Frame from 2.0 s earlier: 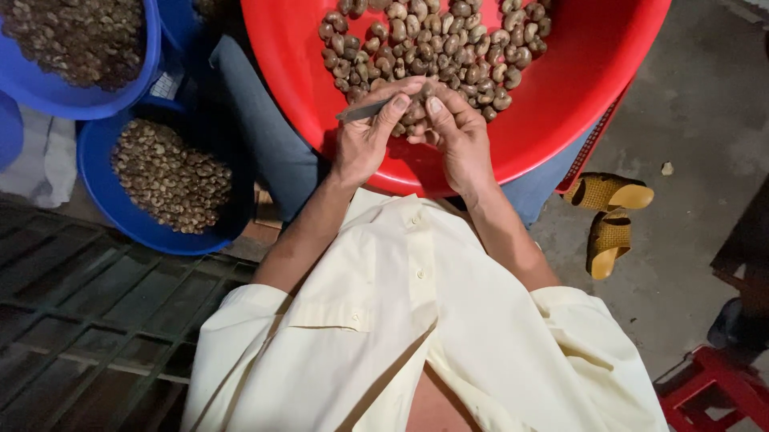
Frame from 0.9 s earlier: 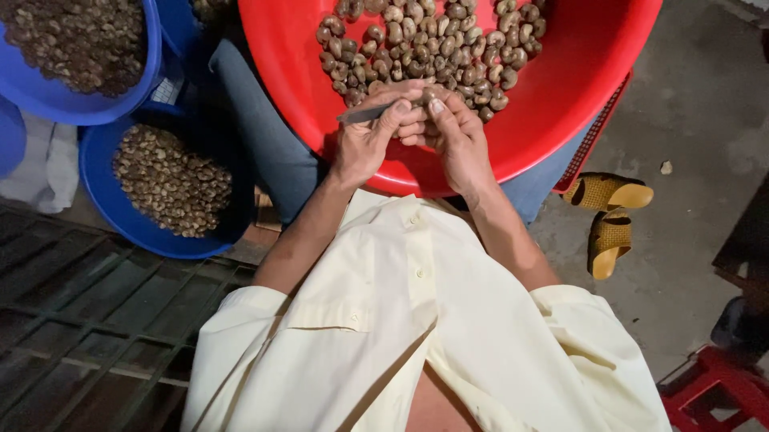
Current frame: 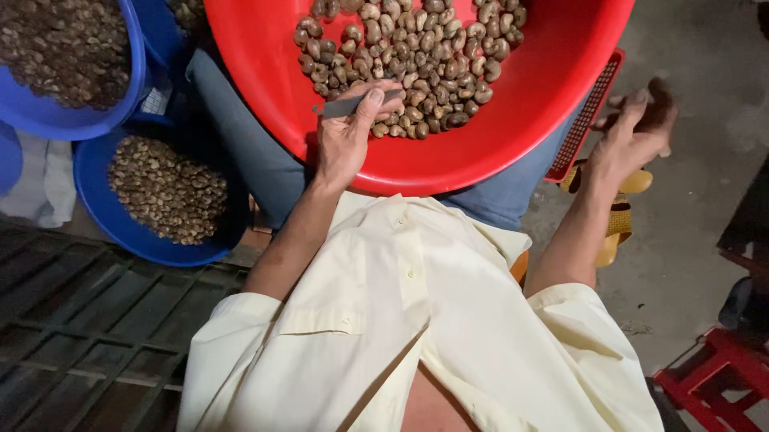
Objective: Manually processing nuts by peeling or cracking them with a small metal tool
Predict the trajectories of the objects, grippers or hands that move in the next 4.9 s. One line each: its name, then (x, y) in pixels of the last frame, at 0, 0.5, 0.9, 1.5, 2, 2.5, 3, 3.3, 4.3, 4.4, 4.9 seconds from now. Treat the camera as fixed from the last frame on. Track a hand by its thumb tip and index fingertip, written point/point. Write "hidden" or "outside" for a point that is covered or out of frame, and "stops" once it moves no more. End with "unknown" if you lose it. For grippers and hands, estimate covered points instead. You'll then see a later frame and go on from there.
brown cashew nut: hidden hidden (433, 77) (403, 104) (408, 105) (401, 105) stops
left hand: (376, 97)/(390, 84) (374, 100)/(387, 84) (372, 101)/(386, 87) (384, 109)/(394, 94) (381, 112)/(391, 94) (378, 108)/(389, 94) (386, 109)/(398, 98) (386, 108)/(397, 99) (378, 106)/(390, 94) stops
right hand: (644, 90)/(655, 77) (455, 86)/(463, 61) (433, 91)/(435, 75) (409, 110)/(412, 94) (414, 109)/(412, 89) (408, 116)/(409, 90) (400, 119)/(404, 97) (398, 119)/(404, 100) (403, 122)/(404, 98) stops

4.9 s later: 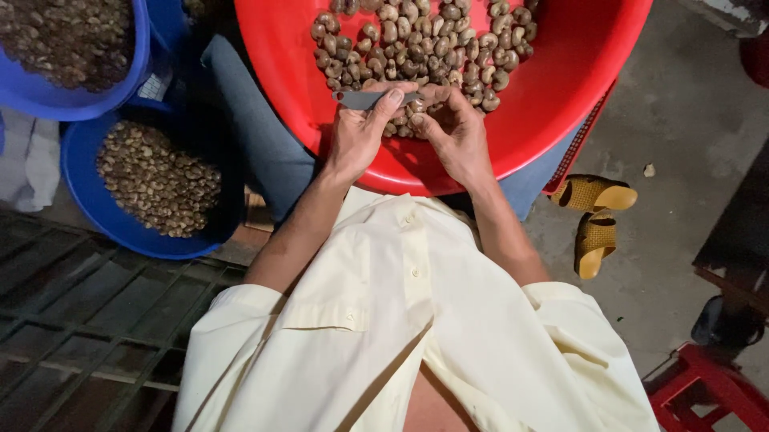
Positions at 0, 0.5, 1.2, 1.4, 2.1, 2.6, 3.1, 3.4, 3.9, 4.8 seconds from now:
brown cashew nut: (417, 106) (419, 103) (417, 103) (420, 103) (667, 110) hidden hidden hidden hidden hidden
right hand: (419, 120)/(421, 96) (420, 118)/(421, 95) (419, 112)/(422, 95) (422, 114)/(420, 103) (668, 111)/(662, 116) (649, 97)/(671, 78) (452, 58)/(459, 46) (459, 71)/(459, 48) (426, 94)/(424, 83) (429, 101)/(427, 83)

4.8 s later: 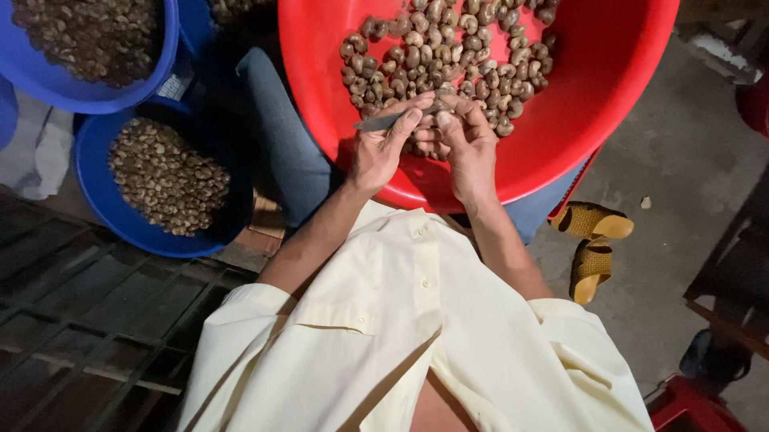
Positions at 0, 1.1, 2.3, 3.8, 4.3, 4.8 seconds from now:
small metal peeling knife: (387, 121) (389, 121) (394, 109) (400, 117) (400, 132) (407, 130)
brown cashew nut: (441, 106) (441, 114) (649, 148) hidden hidden hidden
left hand: (416, 115)/(428, 102) (417, 117)/(432, 108) (416, 104)/(428, 98) (426, 111)/(438, 104) (432, 124)/(444, 116) (436, 123)/(446, 114)
right hand: (445, 116)/(443, 100) (438, 125)/(446, 106) (647, 147)/(655, 150) (467, 124)/(476, 109) (444, 134)/(452, 125) (441, 127)/(446, 118)

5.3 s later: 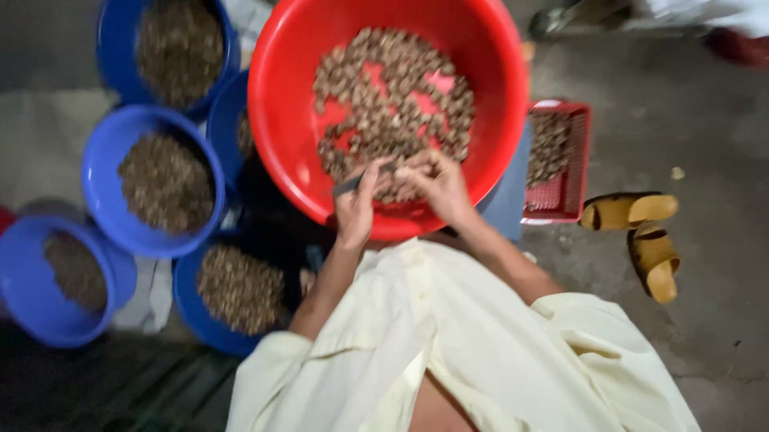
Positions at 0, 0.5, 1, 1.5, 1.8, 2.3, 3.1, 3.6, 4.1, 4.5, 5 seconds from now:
small metal peeling knife: (356, 181) (360, 185) (362, 190) (359, 188) (364, 190) (365, 188) (296, 234) (326, 247) (319, 250) (317, 220) (354, 196)
brown cashew nut: (400, 166) (403, 162) (402, 165) (403, 165) (405, 160) (406, 167) (569, 152) hidden hidden hidden hidden
left hand: (376, 168)/(387, 162) (380, 170)/(390, 160) (383, 175)/(391, 165) (375, 174)/(385, 161) (385, 174)/(391, 164) (388, 174)/(394, 166) (306, 218)/(315, 209) (340, 237)/(349, 229) (339, 240)/(349, 235) (337, 207)/(348, 199) (378, 184)/(386, 174)
right hand: (402, 176)/(406, 165) (403, 172)/(412, 163) (403, 172)/(409, 163) (406, 171)/(407, 155) (409, 168)/(407, 149) (409, 173)/(402, 156) (575, 154)/(574, 149) (572, 135)/(578, 138) (426, 110)/(421, 100) (414, 151)/(410, 149) (402, 181)/(405, 162)

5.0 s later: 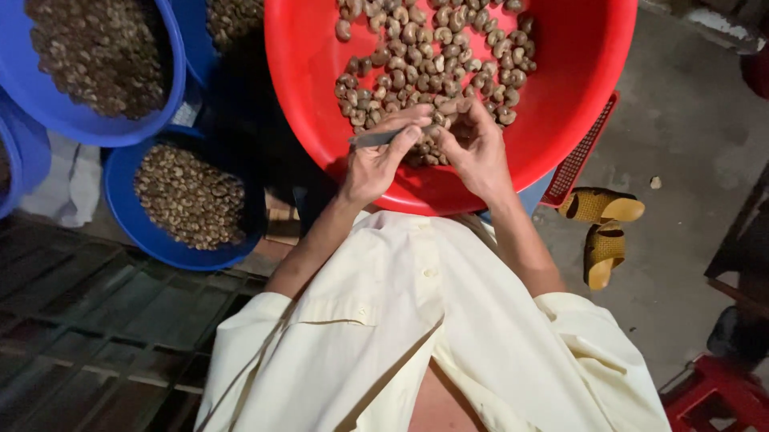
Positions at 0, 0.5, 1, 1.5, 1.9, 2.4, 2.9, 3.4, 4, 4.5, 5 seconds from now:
small metal peeling knife: (382, 138) (383, 128) (376, 131) (385, 137) (387, 137) (379, 130) (375, 134) (370, 123) (379, 130) stops
brown cashew nut: (437, 120) (432, 122) (430, 123) (431, 119) (430, 118) (431, 117) (454, 119) hidden hidden hidden hidden
left hand: (416, 132)/(428, 122) (412, 120)/(423, 115) (404, 124)/(414, 116) (417, 128)/(425, 117) (418, 128)/(427, 119) (415, 123)/(423, 113) (408, 124)/(418, 114) (396, 119)/(406, 108) (402, 129)/(410, 115) (412, 118)/(421, 106) (406, 120)/(419, 106)
right hand: (434, 133)/(443, 111) (429, 137)/(437, 117) (424, 139)/(432, 118) (434, 128)/(425, 119) (437, 122)/(421, 111) (443, 120)/(426, 108) (464, 125)/(455, 111) (603, 135)/(617, 123) (445, 84)/(459, 60) (425, 119)/(421, 103) (426, 130)/(426, 108)

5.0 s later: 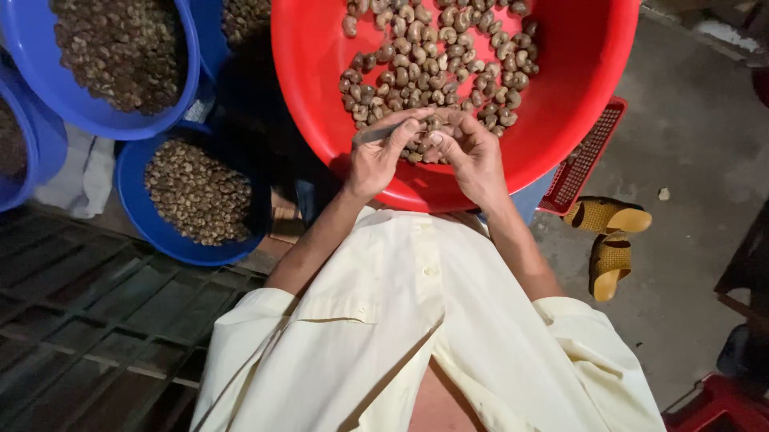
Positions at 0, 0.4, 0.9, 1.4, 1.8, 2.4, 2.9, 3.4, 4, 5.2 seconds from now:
small metal peeling knife: (381, 133) (386, 134) (372, 130) (364, 113) (370, 115) (365, 116) (374, 121) (375, 125) (379, 123) (389, 118)
brown cashew nut: (433, 125) (439, 120) (426, 118) (422, 112) (421, 112) (420, 114) (426, 116) (420, 111) (414, 108) hidden
left hand: (413, 125)/(427, 112) (419, 128)/(426, 122) (403, 121)/(410, 113) (385, 106)/(394, 98) (391, 106)/(398, 98) (387, 109)/(394, 101) (395, 114)/(404, 104) (396, 117)/(406, 105) (397, 118)/(407, 106) (410, 112)/(420, 104)
right hand: (433, 135)/(433, 114) (437, 134)/(438, 113) (424, 134)/(432, 107) (416, 129)/(425, 100) (418, 131)/(424, 99) (419, 130)/(420, 103) (430, 129)/(417, 116) (432, 120)/(413, 103) (425, 121)/(410, 102) (620, 150)/(633, 137)

